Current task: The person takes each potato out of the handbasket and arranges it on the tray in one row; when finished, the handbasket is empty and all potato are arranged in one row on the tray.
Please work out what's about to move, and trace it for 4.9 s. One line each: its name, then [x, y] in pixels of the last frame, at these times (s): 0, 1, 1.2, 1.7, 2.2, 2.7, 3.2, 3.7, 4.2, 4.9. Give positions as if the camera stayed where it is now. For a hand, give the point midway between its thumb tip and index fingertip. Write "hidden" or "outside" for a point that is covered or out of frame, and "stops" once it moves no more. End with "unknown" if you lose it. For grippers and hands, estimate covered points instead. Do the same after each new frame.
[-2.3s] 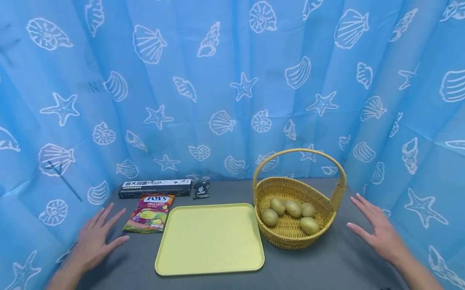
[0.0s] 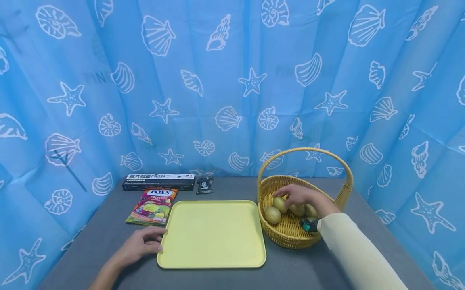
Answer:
yellow potato: [280, 204] [279, 189] [277, 192] [241, 209] [201, 224] [178, 232] stops
right hand: [283, 203] [280, 191] [277, 192] [239, 212] [201, 226] [180, 233] [179, 233] [182, 232] [203, 227] [263, 198]

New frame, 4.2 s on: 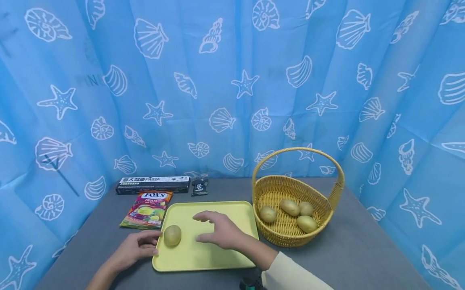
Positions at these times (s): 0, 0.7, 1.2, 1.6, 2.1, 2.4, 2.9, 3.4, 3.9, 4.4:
yellow potato: [289, 208] [289, 208] [289, 208] [289, 207] [287, 200] [283, 194] [273, 198] [243, 210] [215, 226] [195, 234]
right hand: [199, 228] [258, 197] [280, 198] [288, 209] [286, 200] [282, 196] [272, 199] [243, 210] [216, 227] [196, 235]

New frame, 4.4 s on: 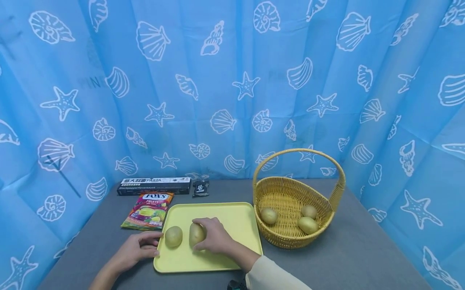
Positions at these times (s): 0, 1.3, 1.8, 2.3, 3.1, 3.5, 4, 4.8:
yellow potato: [269, 215] [269, 215] [269, 215] [269, 215] [268, 215] [269, 215] [269, 208] [257, 205]
right hand: [197, 236] [203, 235] [239, 217] [265, 202] [268, 215] [268, 217] [271, 209] [257, 204]

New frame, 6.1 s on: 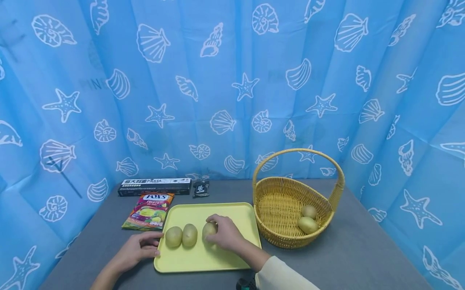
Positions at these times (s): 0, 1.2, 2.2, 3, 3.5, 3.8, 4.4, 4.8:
small brownish potato: [309, 212] [309, 212] [309, 212] [304, 212] [295, 198] [283, 198] [250, 213] [236, 222]
right hand: [211, 231] [231, 213] [285, 202] [300, 215] [294, 202] [283, 199] [249, 215] [235, 224]

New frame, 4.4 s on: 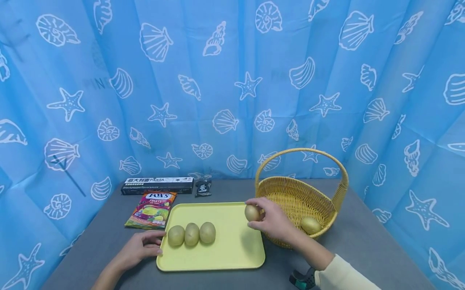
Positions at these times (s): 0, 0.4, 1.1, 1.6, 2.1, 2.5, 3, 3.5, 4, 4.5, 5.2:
small brownish potato: [252, 213] [238, 222] [224, 232] stops
yellow potato: [311, 226] [311, 226] [311, 226] [311, 226] [311, 226] [311, 226] [311, 226] [309, 225] [304, 223] [295, 212] [258, 212]
right hand: [251, 214] [237, 224] [224, 234] [223, 233] [238, 217] [265, 207] [290, 218] [305, 227] [303, 224] [293, 215] [258, 211]

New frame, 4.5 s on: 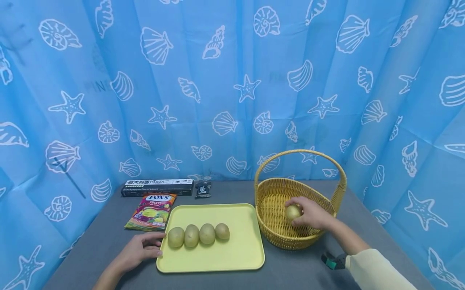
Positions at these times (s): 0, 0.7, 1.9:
yellow potato: [294, 213] [257, 212] [237, 233]
right hand: [293, 216] [257, 212] [239, 231]

